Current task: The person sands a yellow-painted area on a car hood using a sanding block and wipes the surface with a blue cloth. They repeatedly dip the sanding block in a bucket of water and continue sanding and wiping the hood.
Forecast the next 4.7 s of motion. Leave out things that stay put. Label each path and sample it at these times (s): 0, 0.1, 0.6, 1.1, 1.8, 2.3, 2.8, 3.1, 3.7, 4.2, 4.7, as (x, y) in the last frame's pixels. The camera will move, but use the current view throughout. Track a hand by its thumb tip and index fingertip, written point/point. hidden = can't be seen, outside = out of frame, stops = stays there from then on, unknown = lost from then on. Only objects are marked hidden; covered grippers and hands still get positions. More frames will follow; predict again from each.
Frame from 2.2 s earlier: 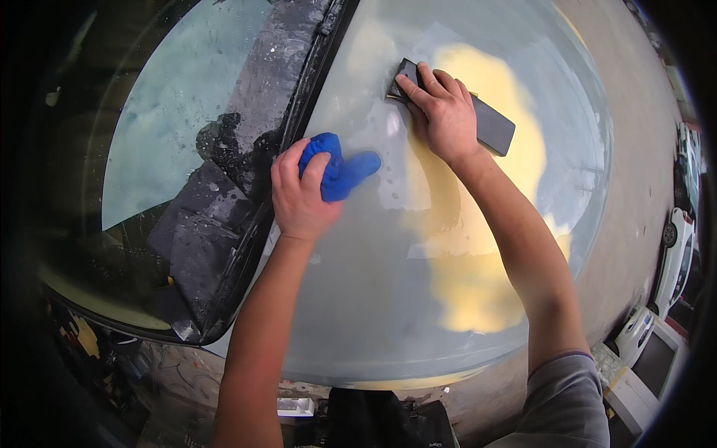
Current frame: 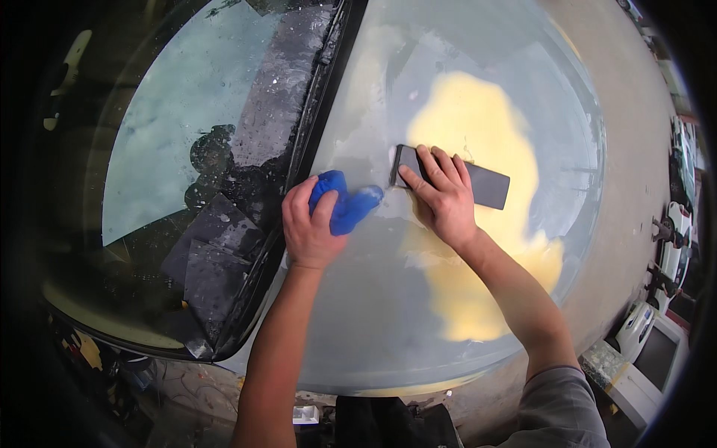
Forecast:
blue cloth: (345, 203) (355, 200) (356, 192) (366, 189) (353, 193) (362, 191) (360, 192) (359, 192) (350, 194) (341, 198) (349, 199)
green sanding block wrapped in black sandpaper: (450, 177) (458, 156) (464, 166) (472, 119) (470, 183) (468, 139) (460, 131) (462, 180) (466, 153) (455, 167) (465, 201)
left hand: (340, 202)/(334, 189) (348, 201)/(344, 185) (348, 195)/(342, 175) (353, 198)/(350, 177) (344, 198)/(340, 178) (354, 197)/(348, 175) (353, 199)/(347, 180) (350, 196)/(345, 176) (345, 202)/(340, 178) (338, 205)/(331, 184) (343, 201)/(336, 184)
right hand: (424, 187)/(403, 167) (432, 162)/(410, 141) (431, 167)/(414, 146) (436, 125)/(417, 102) (443, 169)/(425, 146) (438, 141)/(420, 118) (426, 129)/(411, 108) (435, 176)/(418, 155) (442, 152)/(422, 129) (424, 155)/(407, 136) (437, 195)/(420, 180)

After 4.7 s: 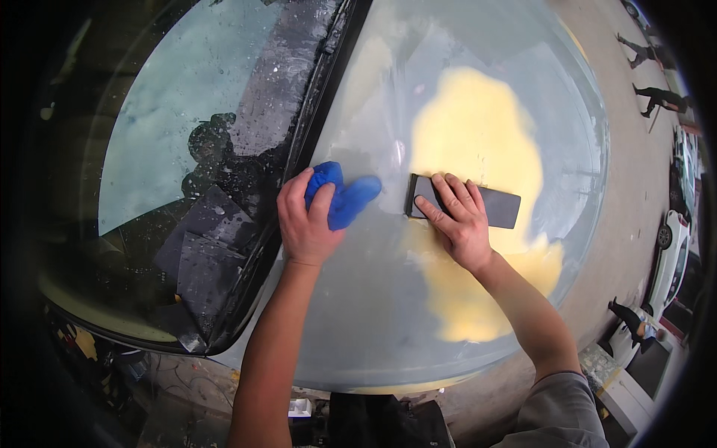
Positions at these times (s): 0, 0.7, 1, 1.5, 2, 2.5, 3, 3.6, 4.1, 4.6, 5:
blue cloth: (343, 196) (348, 185) (336, 186) (347, 186) (357, 182) (346, 185) (337, 182) (335, 190) stops
green sanding block wrapped in black sandpaper: (463, 202) (466, 136) (462, 227) (472, 169) (482, 100) (464, 110) (473, 343) (472, 328) stops
left hand: (336, 198)/(330, 181) (341, 192)/(334, 169) (332, 193)/(322, 170) (339, 192)/(331, 170) (345, 193)/(339, 168) (340, 192)/(333, 168) (332, 190)/(323, 167) (332, 197)/(322, 176) stops
right hand: (432, 194)/(415, 178) (420, 127)/(404, 104) (423, 205)/(404, 188) (436, 152)/(422, 129) (434, 87)/(422, 66) (420, 94)/(409, 74) (435, 327)/(435, 311) (505, 79)/(530, 80) (329, 88)/(357, 51) (442, 142)/(472, 115) (360, 161)/(347, 110)

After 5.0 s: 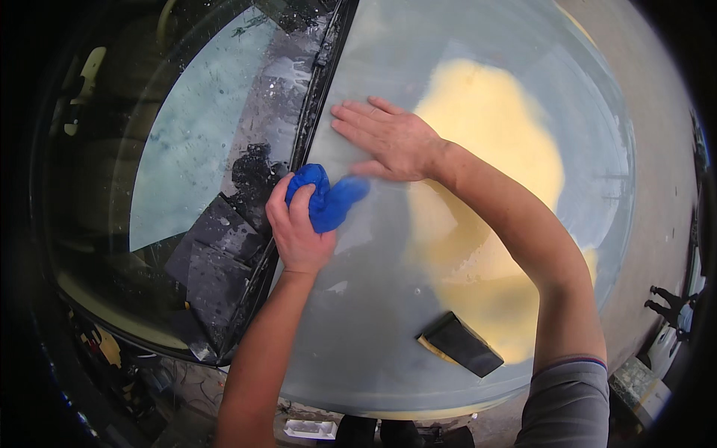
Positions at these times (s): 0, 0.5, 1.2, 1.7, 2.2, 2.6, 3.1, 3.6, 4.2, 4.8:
blue cloth: (326, 198) (328, 196) (316, 192) (316, 191) (318, 188) (314, 185) (319, 173) (331, 203) (309, 208) (315, 211)
green sanding block wrapped in black sandpaper: (460, 344) (460, 344) (460, 344) (460, 344) (460, 344) (460, 344) (461, 379) (457, 321) (401, 355) (410, 325)
left hand: (327, 205)/(309, 182) (328, 204)/(309, 180) (320, 200)/(298, 174) (324, 198)/(302, 174) (326, 195)/(304, 171) (318, 195)/(299, 171) (319, 182)/(300, 159) (329, 212)/(314, 193) (319, 215)/(293, 196) (324, 217)/(298, 200)
right hand: (355, 171)/(338, 120) (483, 175)/(491, 132) (422, 179)/(451, 138) (333, 220)/(358, 174) (400, 215)/(438, 181) (364, 256)/(393, 209) (432, 356)/(449, 320) (419, 236)/(423, 212) (411, 262)/(408, 241) (406, 260)/(394, 242)

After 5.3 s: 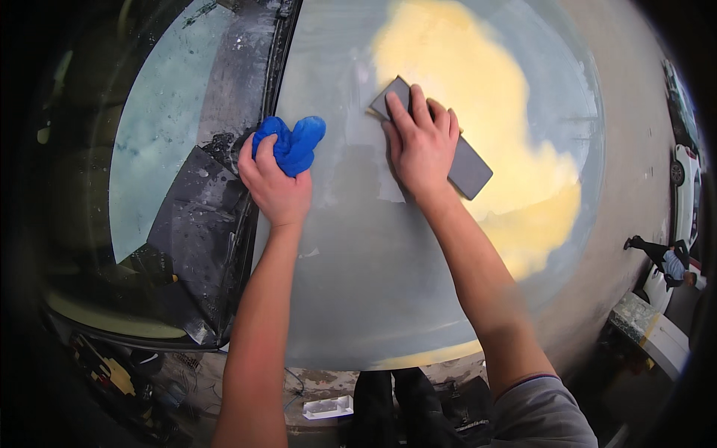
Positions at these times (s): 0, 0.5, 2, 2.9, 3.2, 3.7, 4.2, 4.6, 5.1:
blue cloth: (290, 144) (303, 140) (296, 144) (510, 259) (378, 219) (326, 283) stops
green sanding block wrapped in black sandpaper: (431, 138) (449, 69) (416, 91) (508, 322) (504, 314) (514, 307) (527, 263) (530, 264) (536, 263)
left hand: (298, 153)/(270, 134) (302, 154)/(276, 135) (302, 153)/(277, 133) (493, 255)/(509, 250) (357, 223)/(351, 204) (349, 176)/(309, 150) (477, 170)/(457, 131) (379, 142)/(333, 118) (473, 208)/(463, 169)
right hand: (389, 132)/(386, 108) (396, 60)/(400, 39) (375, 83)/(371, 59) (536, 302)/(518, 290) (526, 296)/(508, 286) (534, 284)/(519, 271) (555, 246)/(540, 233) (559, 248)/(545, 233) (562, 245)/(546, 232)

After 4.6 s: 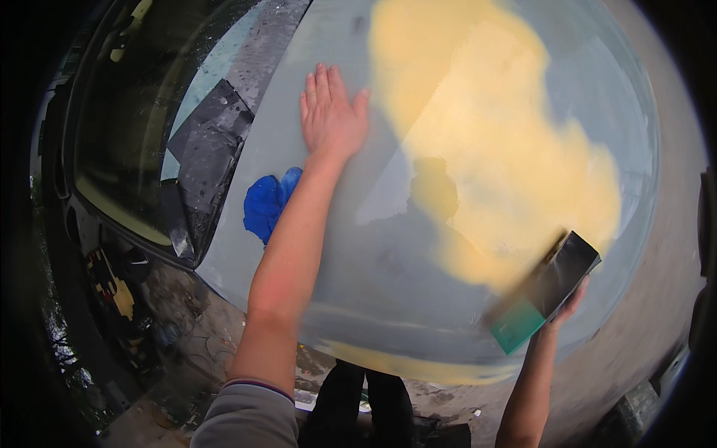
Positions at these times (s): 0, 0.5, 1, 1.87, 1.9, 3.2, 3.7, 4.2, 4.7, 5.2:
green sanding block wrapped in black sandpaper: (546, 293) (552, 292) (445, 181) (411, 71) (410, 73) (440, 130) (439, 156) (442, 153) (421, 122) (420, 128)
left hand: (377, 94)/(339, 68) (476, 186)/(466, 136) (307, 111)/(294, 84) (312, 118)/(299, 86) (309, 119)/(296, 88) (304, 125)/(292, 94) (300, 125)/(288, 94) (301, 127)/(290, 97) stops
right hand: (586, 283)/(573, 261) (590, 277)/(573, 257) (419, 172)/(420, 134) (383, 98)/(359, 78) (384, 106)/(359, 86) (416, 145)/(384, 127) (402, 164)/(380, 144) (410, 157)/(384, 141) (393, 123)/(374, 104) (398, 143)/(375, 127)

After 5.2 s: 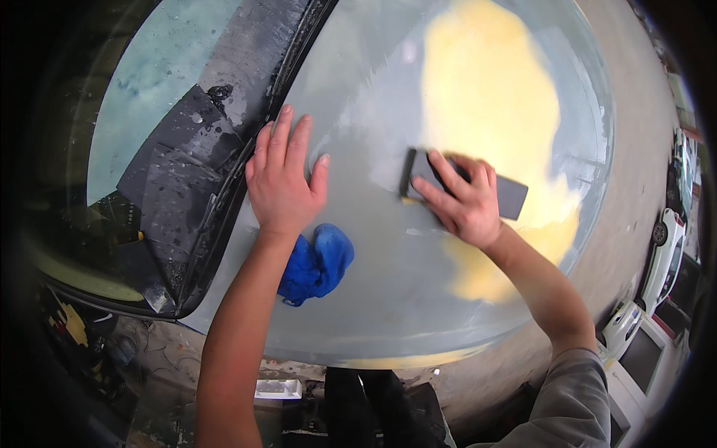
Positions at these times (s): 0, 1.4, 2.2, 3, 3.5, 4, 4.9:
blue cloth: (316, 263) (316, 263) (316, 263) (316, 263) (316, 263) (316, 263) (375, 352)
green sanding block wrapped in black sandpaper: (464, 185) (437, 66) (500, 315) (490, 312) (492, 313) (497, 335) (477, 399)
left hand: (322, 156)/(310, 117) (323, 153)/(316, 114) (541, 161)/(536, 119) (537, 225)/(546, 190) (480, 244)/(489, 210) (431, 236)/(439, 201) (372, 333)/(371, 321)
right hand: (433, 190)/(418, 176) (392, 83)/(374, 61) (530, 308)/(520, 289) (519, 309)/(509, 290) (522, 309)/(511, 286) (524, 331)/(516, 308) (495, 407)/(502, 399)

